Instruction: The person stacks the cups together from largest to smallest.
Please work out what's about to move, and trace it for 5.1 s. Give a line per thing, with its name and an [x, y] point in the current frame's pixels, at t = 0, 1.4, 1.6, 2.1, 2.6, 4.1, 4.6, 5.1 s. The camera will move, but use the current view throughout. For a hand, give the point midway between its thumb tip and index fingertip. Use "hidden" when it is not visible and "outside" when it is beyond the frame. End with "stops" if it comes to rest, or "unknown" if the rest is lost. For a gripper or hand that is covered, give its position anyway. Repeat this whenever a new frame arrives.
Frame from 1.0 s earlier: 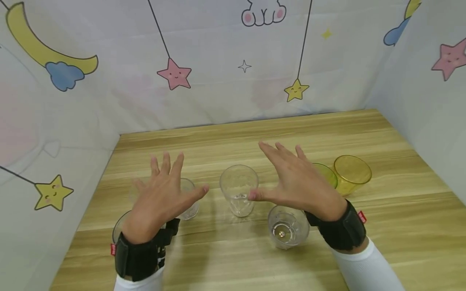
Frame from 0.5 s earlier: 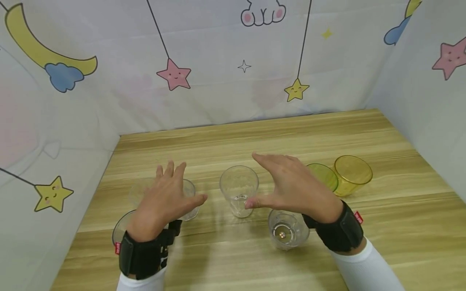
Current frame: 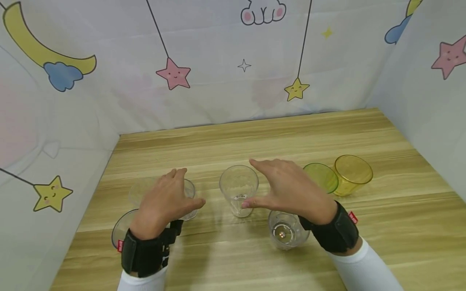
clear plastic cup: [186, 200] [191, 191] [192, 185] [195, 176] [194, 168] [222, 171] [228, 174] [233, 176]
left hand: [191, 184] [192, 179] [192, 174] [192, 163] [186, 154] [213, 156] [231, 168] [239, 172]

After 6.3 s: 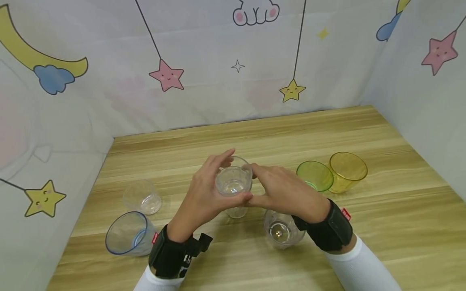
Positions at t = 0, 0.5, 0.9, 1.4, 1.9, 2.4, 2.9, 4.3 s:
clear plastic cup: [284, 227] [284, 227] [284, 227] [284, 227] [280, 225] [279, 218] [277, 205] [276, 182]
right hand: [237, 185] [249, 187] [255, 195] [257, 216] [264, 226] [265, 215] [263, 199] [263, 169]

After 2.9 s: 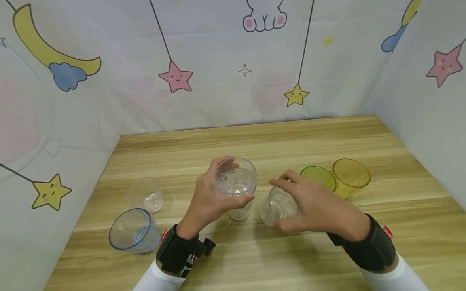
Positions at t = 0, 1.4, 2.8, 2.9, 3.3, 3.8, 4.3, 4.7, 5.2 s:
clear plastic cup: [282, 206] [283, 182] [266, 164] [265, 164] [260, 159] [241, 166] [232, 168] stops
right hand: [267, 200] [269, 170] [255, 149] [254, 148] [251, 146] [228, 159] [224, 165] [228, 163] [234, 165]

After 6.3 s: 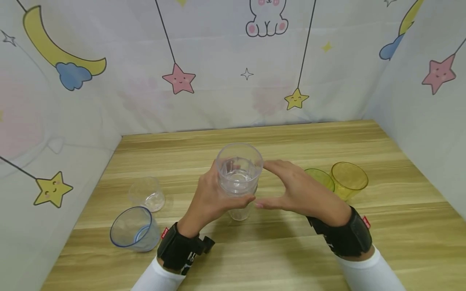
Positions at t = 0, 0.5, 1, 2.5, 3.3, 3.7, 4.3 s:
green translucent cup: [317, 185] [317, 185] [317, 185] [307, 186] [299, 170] [295, 167] [289, 161]
right hand: [251, 183] [265, 184] [274, 181] [293, 175] [291, 154] [290, 154] [290, 144]

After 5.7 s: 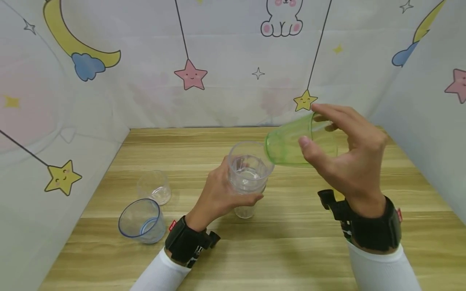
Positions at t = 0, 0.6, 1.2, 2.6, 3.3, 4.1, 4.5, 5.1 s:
green translucent cup: [301, 141] [288, 140] [268, 147] [253, 154] stops
right hand: [304, 124] [288, 123] [258, 133] [235, 146] [243, 139] [246, 156] [248, 163] [255, 171]

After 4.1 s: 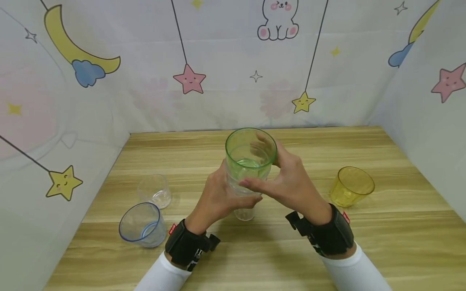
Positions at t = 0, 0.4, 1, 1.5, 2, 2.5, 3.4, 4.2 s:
right hand: [244, 158] [247, 165] [253, 173] [257, 174] [265, 172] [275, 172] [290, 169] [305, 168]

